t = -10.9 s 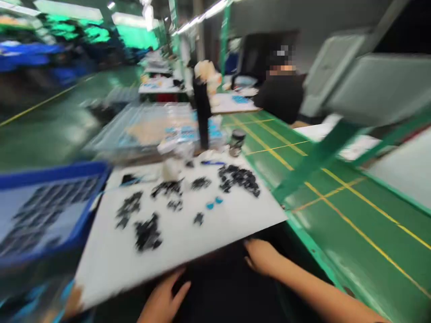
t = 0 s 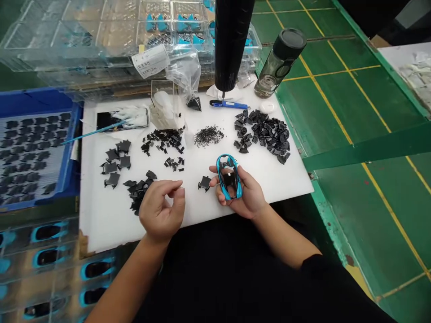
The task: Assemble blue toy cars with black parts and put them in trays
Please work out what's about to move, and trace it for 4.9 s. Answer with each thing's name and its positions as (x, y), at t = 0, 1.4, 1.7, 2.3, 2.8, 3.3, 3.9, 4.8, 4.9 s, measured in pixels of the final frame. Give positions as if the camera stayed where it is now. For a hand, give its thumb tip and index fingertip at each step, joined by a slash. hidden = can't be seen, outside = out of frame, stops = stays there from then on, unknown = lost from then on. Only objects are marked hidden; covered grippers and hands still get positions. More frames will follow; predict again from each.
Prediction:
blue toy car body: (229, 178) (234, 176) (234, 175) (240, 182) (233, 180) (216, 183) (215, 186) (215, 189) (213, 194)
flat black plastic insert: (205, 184) (205, 184) (205, 184) (205, 184) (200, 178) (213, 197) (216, 190) (216, 192) (215, 195)
small blue car door: hidden hidden hidden (220, 167) (216, 168) (231, 162) stops
left hand: (181, 188)/(181, 182) (192, 187)/(193, 180) (192, 187)/(193, 180) (192, 191)/(193, 183) (197, 188)/(208, 179) (201, 222)/(211, 207) (213, 205)/(217, 195) (211, 218)/(215, 193) (200, 209)/(199, 182)
right hand: (235, 164)/(212, 169) (241, 161)/(219, 165) (241, 161)/(219, 165) (247, 179)/(227, 171) (242, 164)/(227, 167) (227, 171)/(213, 167) (225, 180)/(211, 172) (225, 179)/(210, 178) (224, 180)/(208, 186)

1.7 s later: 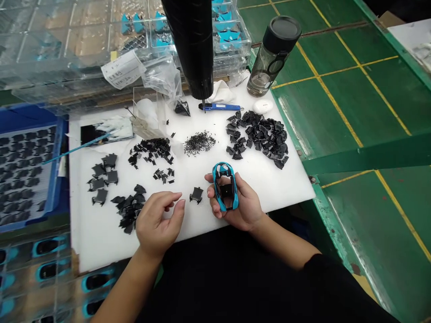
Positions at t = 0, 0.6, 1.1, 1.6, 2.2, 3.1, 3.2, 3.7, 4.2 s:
blue toy car body: (225, 187) (228, 198) (224, 193) (206, 197) (205, 200) (204, 204) (201, 210) (197, 220) (196, 220)
flat black plastic insert: (196, 195) (196, 195) (191, 189) (203, 212) (207, 203) (207, 205) (206, 208) (201, 215) (200, 215)
small blue car door: hidden (211, 177) (208, 178) (224, 170) stops
left hand: (181, 201)/(181, 195) (181, 206)/(180, 199) (186, 202)/(196, 193) (188, 244)/(197, 228) (201, 223)/(206, 211) (200, 237)/(203, 211) (186, 229)/(183, 202) (183, 215)/(190, 196) (184, 217)/(190, 201)
right hand: (232, 170)/(208, 177) (234, 197)/(216, 184) (233, 175)/(216, 179) (216, 184)/(202, 179) (214, 194)/(201, 185) (213, 194)/(199, 192) (212, 195)/(196, 202) (195, 227)/(187, 212) (194, 220)/(190, 219)

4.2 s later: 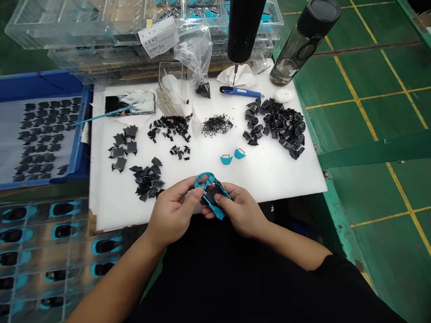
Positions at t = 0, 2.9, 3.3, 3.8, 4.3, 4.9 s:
blue toy car body: (212, 194) (218, 189) (215, 183) (213, 182) (215, 184) (216, 188)
flat black plastic insert: (213, 193) (222, 187) (215, 184) (215, 184) (216, 186) (219, 189)
left hand: (202, 188)/(206, 177) (211, 178)/(213, 164) (203, 174)/(207, 163) (200, 174)/(204, 164) (203, 175)/(204, 165) (201, 181)/(204, 171)
right hand: (210, 193)/(205, 193) (222, 194)/(223, 198) (215, 188)/(210, 184) (217, 190)/(209, 185) (216, 191)/(209, 188) (222, 197)/(213, 187)

